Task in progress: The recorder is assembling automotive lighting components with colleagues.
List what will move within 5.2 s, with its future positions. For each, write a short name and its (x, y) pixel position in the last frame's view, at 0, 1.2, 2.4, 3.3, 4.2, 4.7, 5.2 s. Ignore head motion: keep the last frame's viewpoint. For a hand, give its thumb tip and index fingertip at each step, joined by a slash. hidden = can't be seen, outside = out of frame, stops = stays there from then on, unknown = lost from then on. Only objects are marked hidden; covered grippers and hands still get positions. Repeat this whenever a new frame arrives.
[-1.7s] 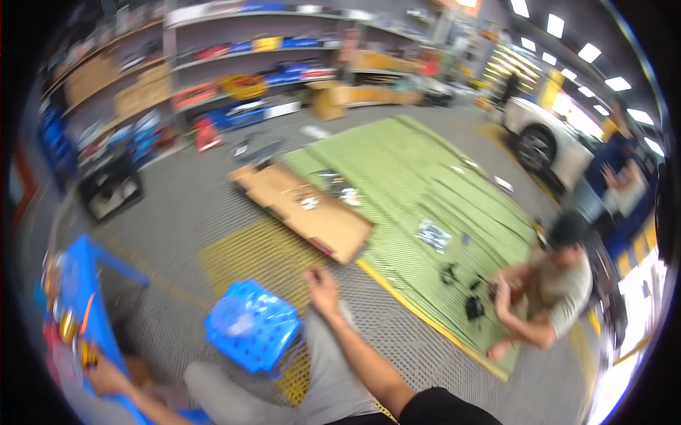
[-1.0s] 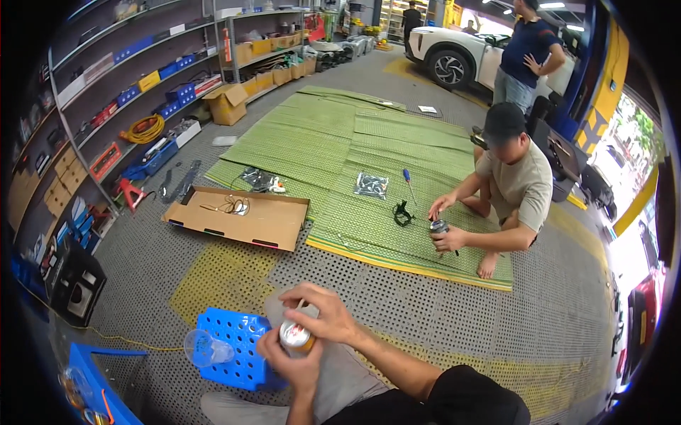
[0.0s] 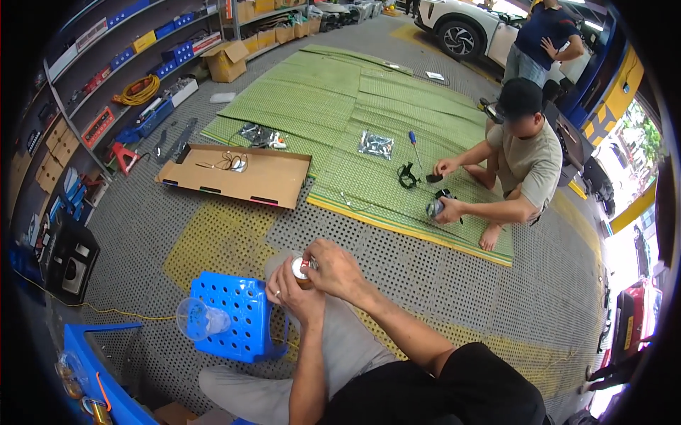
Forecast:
gold drink can: (303, 272) (304, 267) (308, 265) (308, 265) (224, 280) (204, 287) (199, 290)
left hand: (310, 269)/(292, 259) (316, 264)/(293, 255) (317, 260)/(296, 253) (323, 263)/(295, 254) (216, 353)/(189, 361) (224, 365)/(206, 370) (224, 363)/(206, 368)
right hand: (308, 269)/(310, 260) (307, 260)/(310, 253) (312, 259)/(314, 253) (326, 241)/(321, 235) (239, 300)/(221, 261) (227, 288)/(190, 271) (220, 282)/(184, 281)

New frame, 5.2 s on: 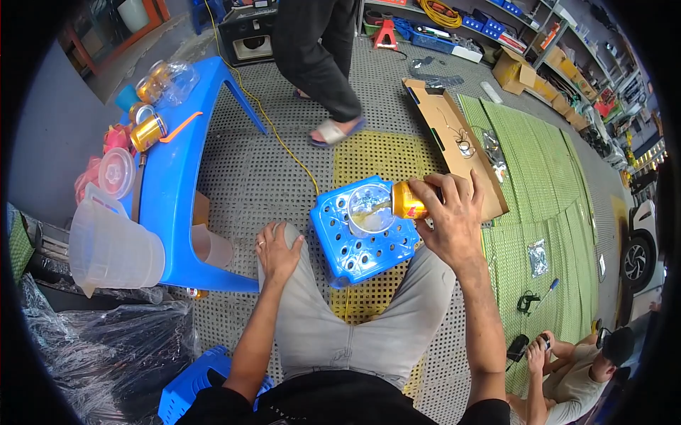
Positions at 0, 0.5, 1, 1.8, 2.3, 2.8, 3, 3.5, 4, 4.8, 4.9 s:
gold drink can: (411, 200) (402, 198) (398, 196) (375, 204) (380, 208) (385, 212) (390, 205) (387, 197) stops
left hand: (301, 240)/(283, 224) (302, 239)/(283, 224) (302, 239)/(284, 224) (299, 235)/(279, 216) (300, 220)/(279, 202) (325, 245)/(298, 207) (310, 235)/(294, 214) (306, 235)/(291, 222) (303, 230)/(291, 220) (312, 232)/(304, 221) (312, 232)/(304, 220)
right hand: (428, 217)/(417, 182) (426, 213)/(405, 180) (422, 200)/(398, 178) (380, 213)/(380, 196) (368, 213)/(366, 186) (384, 232)/(384, 193) (396, 226)/(387, 183) (382, 218)/(380, 181) (375, 223)/(373, 181) (399, 219)/(379, 172) (402, 218)/(381, 170)

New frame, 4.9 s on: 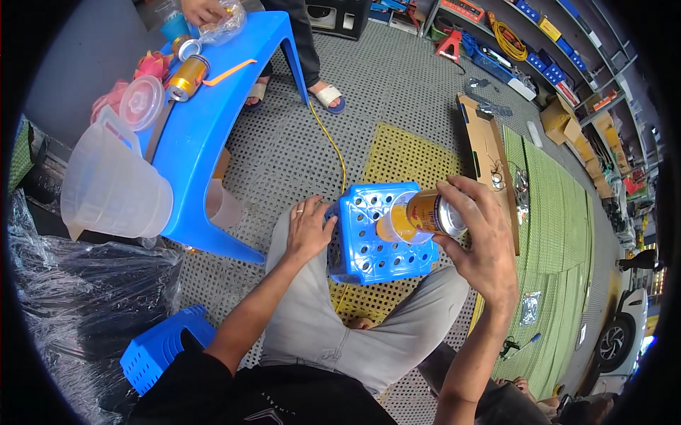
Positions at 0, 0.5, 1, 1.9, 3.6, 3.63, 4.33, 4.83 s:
gold drink can: (435, 212) (450, 210) (394, 174) (393, 188) hidden hidden hidden hidden
left hand: (333, 220)/(328, 205) (331, 220)/(326, 205) (317, 216)/(312, 201) (318, 216)/(314, 203) unknown
right hand: (444, 240)/(444, 186) (459, 241)/(461, 182) (437, 224)/(436, 191) (424, 224)/(429, 184) (447, 319)/(473, 312) (463, 338)/(482, 334) (497, 406)/(497, 413) (527, 403)/(520, 415)

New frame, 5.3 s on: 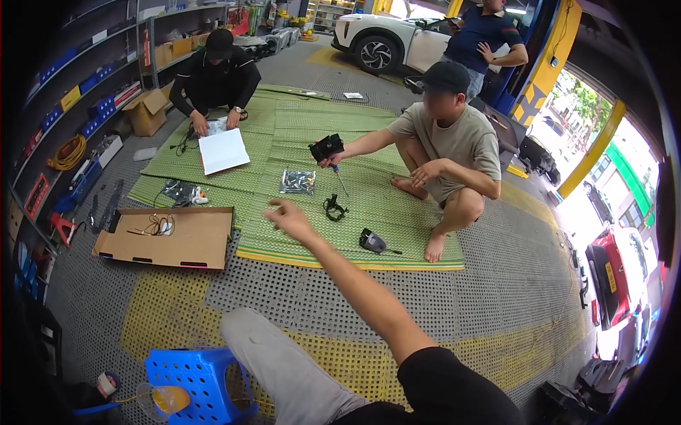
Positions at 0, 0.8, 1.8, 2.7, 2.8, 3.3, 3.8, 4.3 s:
left hand: outside outside (185, 394)/(151, 403) unknown
right hand: (264, 219)/(273, 207) (236, 339)/(238, 308) (233, 336)/(237, 306) (232, 319)/(228, 291) (223, 324)/(222, 294) (190, 405)/(170, 380) (202, 355)/(190, 329) (223, 340)/(220, 310)

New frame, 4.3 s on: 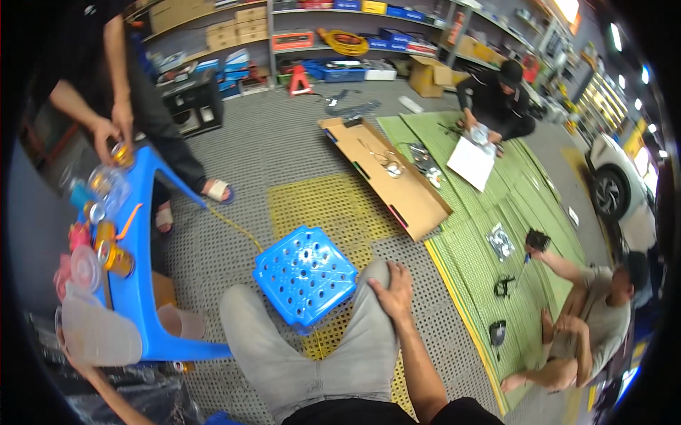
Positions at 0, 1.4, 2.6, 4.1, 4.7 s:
blue perforated plastic stool: (305, 276) (305, 276) (277, 194) (259, 189) (259, 189)
left hand: (66, 336)/(60, 324) (246, 369)/(224, 356) (339, 216)/(343, 194) (447, 263)/(450, 257) (441, 232)/(441, 224)
right hand: (372, 281)/(393, 263) (366, 287)/(385, 270) (386, 361)/(417, 355) (480, 250)/(491, 247) (483, 245)/(492, 242)

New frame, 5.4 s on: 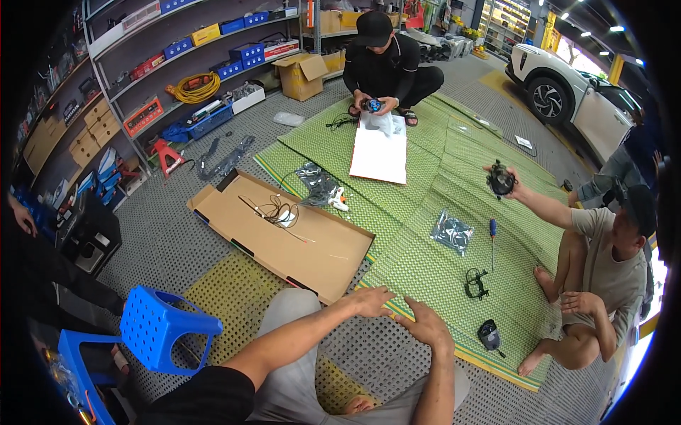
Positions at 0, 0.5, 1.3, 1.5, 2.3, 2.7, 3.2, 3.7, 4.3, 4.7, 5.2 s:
long shallow cardboard box: (281, 232) (281, 232) (247, 218) (248, 202) stops
white box with red edges: (380, 148) (380, 148) (380, 148) (380, 148) (380, 148) (380, 148) (386, 146) (392, 162) stops
left hand: (389, 313)/(390, 293) (388, 316)/(390, 296) (286, 290)/(282, 279) (330, 250)/(323, 234) (373, 202)/(362, 190) (364, 173)/(362, 181) (379, 170)/(381, 176) (389, 187)/(394, 195) (385, 189)/(378, 190) (369, 190)/(371, 188) (371, 190)/(366, 188)
right hand: (397, 319)/(409, 299) (393, 321)/(407, 300) (381, 311)/(390, 288) (396, 305)/(403, 284) (461, 330)/(473, 311) (440, 356)/(445, 346) (418, 333)/(424, 325) (391, 352)/(397, 342) (386, 359)/(394, 351) (393, 366)/(398, 356) (395, 364)/(400, 356)

